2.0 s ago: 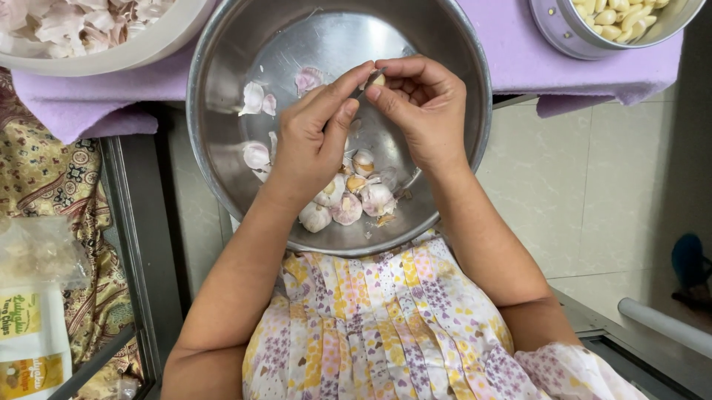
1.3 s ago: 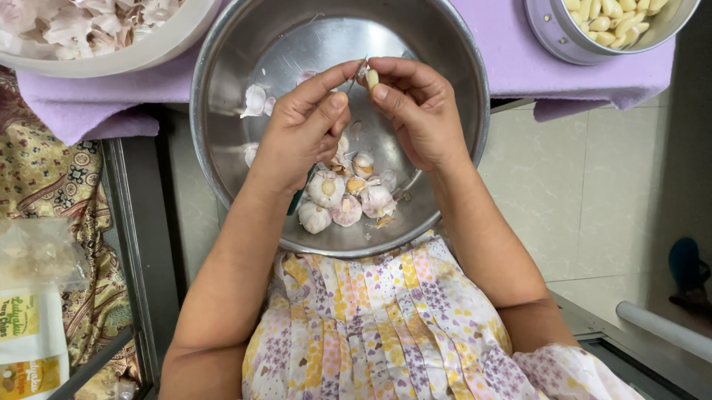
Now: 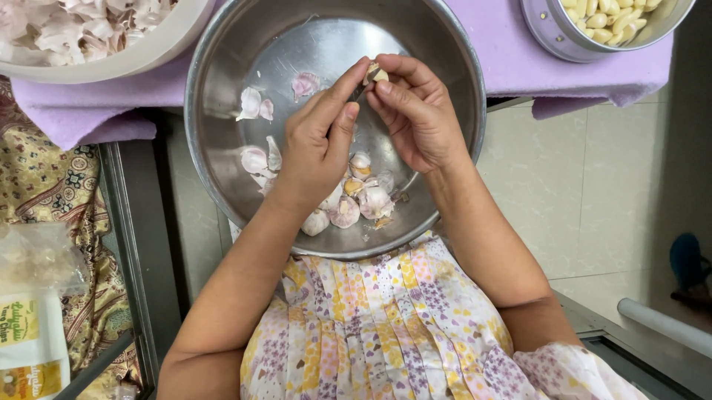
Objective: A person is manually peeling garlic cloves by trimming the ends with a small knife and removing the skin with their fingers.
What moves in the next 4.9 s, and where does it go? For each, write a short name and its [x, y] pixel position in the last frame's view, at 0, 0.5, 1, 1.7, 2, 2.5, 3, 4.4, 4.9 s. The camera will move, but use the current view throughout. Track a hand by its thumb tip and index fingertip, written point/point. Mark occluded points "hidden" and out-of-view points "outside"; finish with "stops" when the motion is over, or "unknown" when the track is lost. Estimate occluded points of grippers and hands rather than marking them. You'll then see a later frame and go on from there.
small green-handled knife: [339, 119] [329, 134] [334, 134] [344, 123] [340, 123] [337, 126] [332, 133] [330, 108] [319, 112]
left hand: [354, 107]/[363, 66] [343, 101]/[354, 64] [349, 105]/[360, 66] [358, 111]/[362, 60] [355, 108]/[366, 64] [351, 105]/[364, 66] [345, 99]/[355, 58] [339, 90]/[342, 58] [327, 84]/[335, 74]
right hand: [380, 89]/[381, 63] [378, 89]/[373, 61] [375, 82]/[377, 65] [383, 84]/[382, 69] [379, 84]/[382, 71] [374, 85]/[381, 71] [381, 80]/[380, 63] outside [384, 111]/[373, 96]

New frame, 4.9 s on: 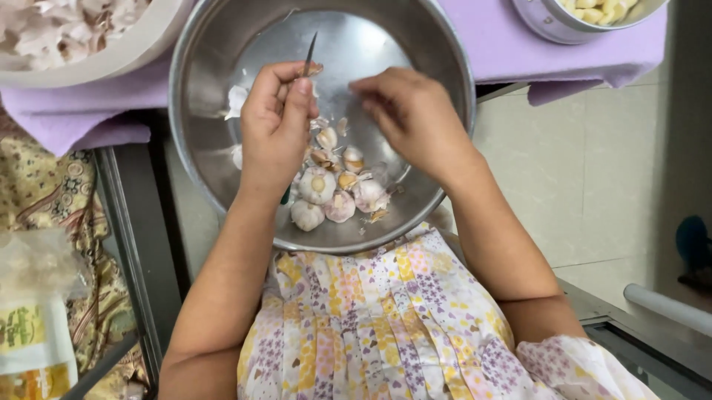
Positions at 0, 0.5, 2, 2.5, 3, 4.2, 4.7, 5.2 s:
small green-handled knife: [298, 109] [291, 110] [322, 119] [319, 132] [321, 124] [335, 110] stops
brown-skinned garlic clove: [353, 158] [343, 149] [355, 80] [353, 77] [356, 83] [369, 71] stops
left hand: [303, 80]/[313, 69] [297, 83]/[299, 52] [338, 108]/[344, 69] [334, 102]/[344, 65] [337, 105]/[348, 69] [346, 111]/[356, 69] [344, 110]/[356, 71] [337, 111]/[354, 76]
right hand: [366, 105]/[354, 91] [345, 155]/[331, 142] [351, 88]/[357, 70] [353, 89]/[359, 71] [362, 86]/[364, 72] [371, 80]/[369, 54] stops

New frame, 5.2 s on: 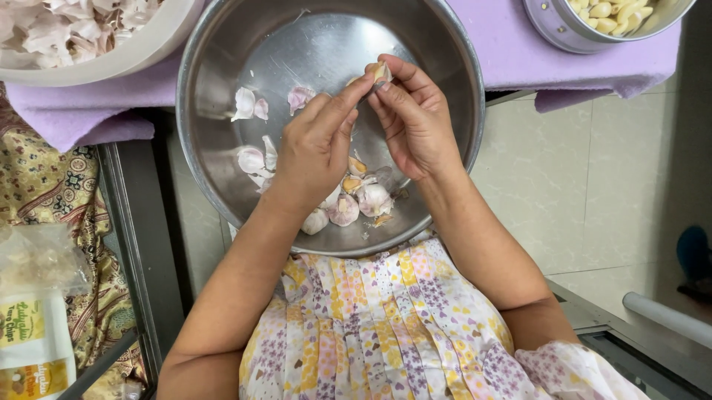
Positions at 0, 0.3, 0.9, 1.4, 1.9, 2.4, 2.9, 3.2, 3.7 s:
small green-handled knife: [344, 114] [330, 120] [344, 116] [347, 115] [345, 114] [337, 118] [329, 119] [340, 120] [331, 137]
brown-skinned garlic clove: [379, 74] [372, 83] [376, 76] [380, 76] [380, 73] [375, 93] [372, 94] [374, 86] [377, 78]
left hand: [348, 114]/[367, 79] [343, 104]/[355, 72] [350, 116]/[352, 68] [357, 117]/[365, 73] [346, 113]/[364, 74] [347, 104]/[360, 69] [343, 107]/[343, 61] [353, 115]/[361, 82] [347, 109]/[358, 77]
right hand: [381, 87]/[384, 61] [375, 92]/[375, 69] [385, 84]/[383, 61] [385, 84]/[386, 67] [383, 83]/[389, 73] [377, 94]/[381, 79] [375, 95]/[378, 81] [376, 93]/[378, 80] [383, 84]/[387, 65]

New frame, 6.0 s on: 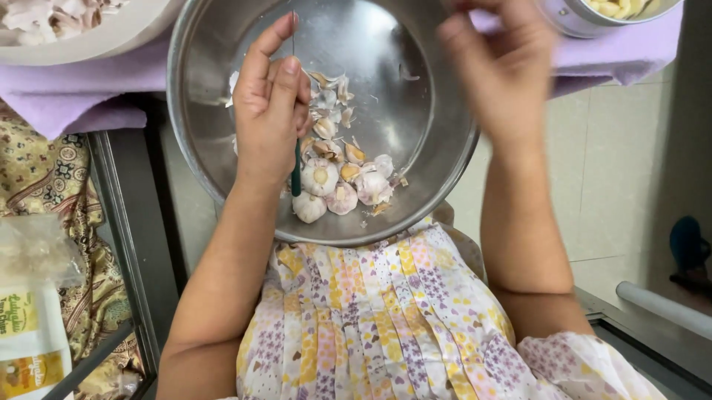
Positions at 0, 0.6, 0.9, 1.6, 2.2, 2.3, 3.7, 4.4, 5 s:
small green-handled knife: [296, 107] [293, 106] [302, 106] [327, 102] [333, 98] [333, 98] [297, 90] [336, 98] [335, 100]
orange-tan garlic clove: [354, 152] hidden hidden [363, 51] [364, 49] [363, 49] [363, 61] stops
left hand: [293, 59]/[290, 19] [294, 63]/[298, 29] [310, 71]/[316, 38] [343, 102]/[347, 53] [341, 95]/[348, 56] [340, 94]/[348, 55] [308, 72]/[304, 30] [347, 96]/[354, 50] [346, 95]/[351, 50]
right hand: [412, 52]/[410, 27] [350, 143]/[338, 134] [357, 122]/[355, 108] [374, 54]/[365, 21] [370, 65]/[368, 34] [369, 66]/[369, 33] [373, 61]/[358, 44] stops

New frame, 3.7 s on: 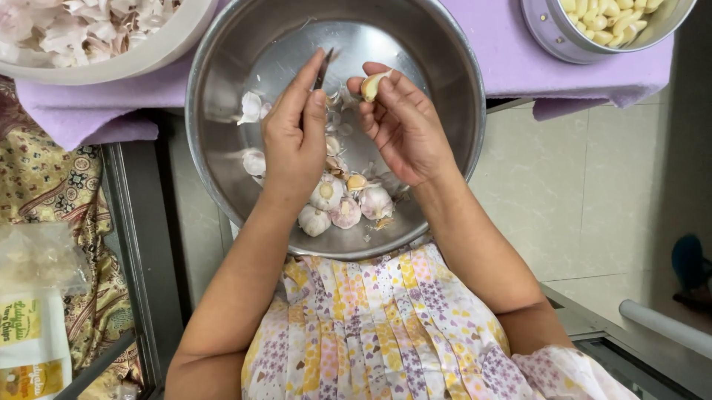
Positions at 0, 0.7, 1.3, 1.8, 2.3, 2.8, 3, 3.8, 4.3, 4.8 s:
small green-handled knife: [310, 111] [347, 119] [346, 121] [340, 119] [334, 120] [304, 110] [332, 123] [330, 134] [327, 136] [316, 119]
left hand: [321, 95]/[319, 57] [357, 117]/[365, 76] [356, 116]/[362, 75] [347, 111]/[360, 77] [337, 106]/[349, 72] [314, 95]/[310, 52] [345, 114]/[346, 70] [345, 113]/[358, 83] [344, 112]/[353, 78] [325, 100]/[321, 57]
right hand: [382, 85]/[367, 70] [383, 85]/[369, 64] [383, 85]/[370, 68] [378, 88]/[368, 72] [369, 95]/[363, 69] [369, 97]/[363, 83] [372, 97]/[366, 78] [381, 92]/[378, 60] [377, 100]/[384, 68] [372, 101]/[382, 72]

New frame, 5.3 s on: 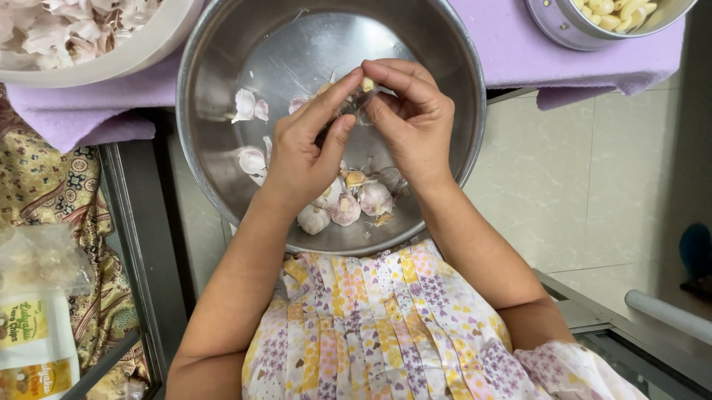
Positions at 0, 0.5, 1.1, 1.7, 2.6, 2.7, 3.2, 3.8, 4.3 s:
small green-handled knife: [335, 119] [341, 120] [327, 138] [314, 130] [341, 119] [341, 119] [322, 122] [344, 119] [343, 118]
left hand: [350, 116]/[356, 75] [347, 114]/[360, 79] [338, 106]/[349, 71] [323, 102]/[327, 59] [352, 117]/[362, 76] [352, 116]/[362, 76] [335, 104]/[341, 66] [352, 116]/[362, 75] [349, 114]/[365, 82]
right hand: [368, 95]/[367, 68] [364, 95]/[369, 68] [359, 94]/[367, 69] [385, 81]/[384, 59] [382, 87]/[371, 54] [381, 89]/[372, 55] [378, 87]/[368, 59] stops

